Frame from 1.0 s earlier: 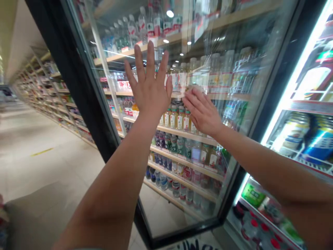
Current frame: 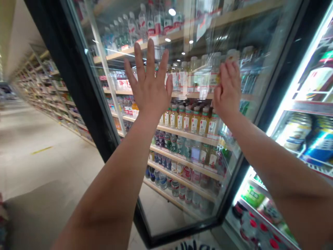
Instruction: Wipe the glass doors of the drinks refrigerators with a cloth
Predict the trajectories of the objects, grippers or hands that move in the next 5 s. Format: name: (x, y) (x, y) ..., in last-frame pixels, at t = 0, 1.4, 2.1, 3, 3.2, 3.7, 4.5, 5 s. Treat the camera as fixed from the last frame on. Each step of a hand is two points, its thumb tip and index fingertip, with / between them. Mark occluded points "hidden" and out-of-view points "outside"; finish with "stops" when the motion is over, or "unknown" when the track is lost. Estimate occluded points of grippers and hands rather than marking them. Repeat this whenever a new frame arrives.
small crumpled whitish cloth: (229, 62) (191, 77) (222, 56) (185, 36) (221, 20) (229, 52) (243, 87) (237, 96)
left hand: (174, 77)/(170, 50) (181, 79)/(173, 48) (175, 79)/(172, 50) (172, 78)/(164, 46) (172, 78)/(163, 50) (172, 105)/(172, 82) (175, 116)/(177, 92) (174, 116)/(175, 93)
right hand: (216, 90)/(217, 67) (191, 100)/(183, 79) (209, 86)/(210, 61) (186, 67)/(171, 43) (207, 59)/(206, 30) (210, 84)/(217, 54) (225, 110)/(231, 89) (224, 115)/(231, 96)

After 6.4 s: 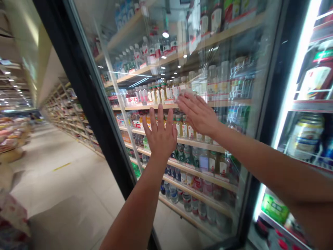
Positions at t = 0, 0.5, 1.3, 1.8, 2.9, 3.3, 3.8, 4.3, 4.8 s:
small crumpled whitish cloth: (186, 96) (175, 36) (183, 105) (180, 130) (186, 119) (165, 115) (162, 105) (180, 114) (196, 114)
glass refrigerator door: (182, 119) (184, 116) (181, 112) (177, 112) (181, 115) (186, 116) (180, 110) stops
left hand: (174, 126)/(173, 108) (175, 133)/(179, 121) (183, 137)/(184, 122) (183, 137)/(178, 133) (178, 133)/(191, 117) (168, 131)/(171, 114) (172, 122)/(170, 105) (181, 130)/(184, 115) (191, 127)/(199, 114)
right hand: (188, 115)/(177, 99) (169, 74)/(158, 50) (180, 121)/(182, 99) (210, 112)/(215, 94) (209, 113)/(215, 95) (208, 113)/(213, 95) stops

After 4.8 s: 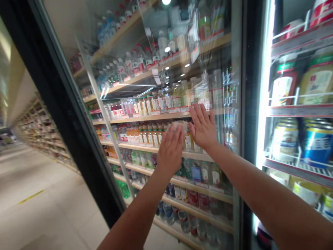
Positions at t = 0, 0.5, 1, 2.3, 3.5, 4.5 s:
small crumpled whitish cloth: (178, 128) (184, 142) (171, 137) (168, 161) (141, 170) (157, 136)
glass refrigerator door: (160, 125) (161, 126) (158, 128) (167, 130) (173, 137) (174, 136)
left hand: (174, 142)/(181, 127) (179, 155)/(189, 142) (168, 151)/(176, 138) (163, 175)/(173, 161) (146, 183)/(144, 167) (153, 155)/(160, 139)

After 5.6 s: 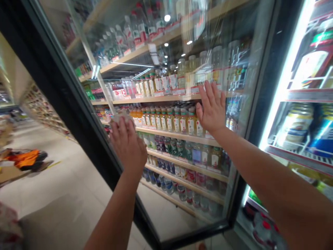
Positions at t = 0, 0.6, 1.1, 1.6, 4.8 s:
small crumpled whitish cloth: (120, 119) (150, 137) (186, 143) (175, 125) hidden
left hand: (141, 139)/(132, 122) (158, 151)/(158, 136) (180, 155)/(190, 144) (173, 138)/(179, 123) unknown

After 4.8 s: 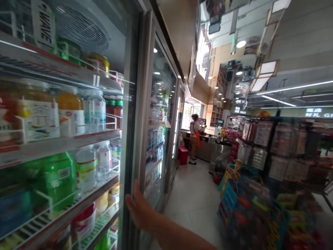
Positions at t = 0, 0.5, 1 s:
right hand: (126, 197)/(135, 180) (99, 200)/(118, 182) (114, 200)/(124, 179)

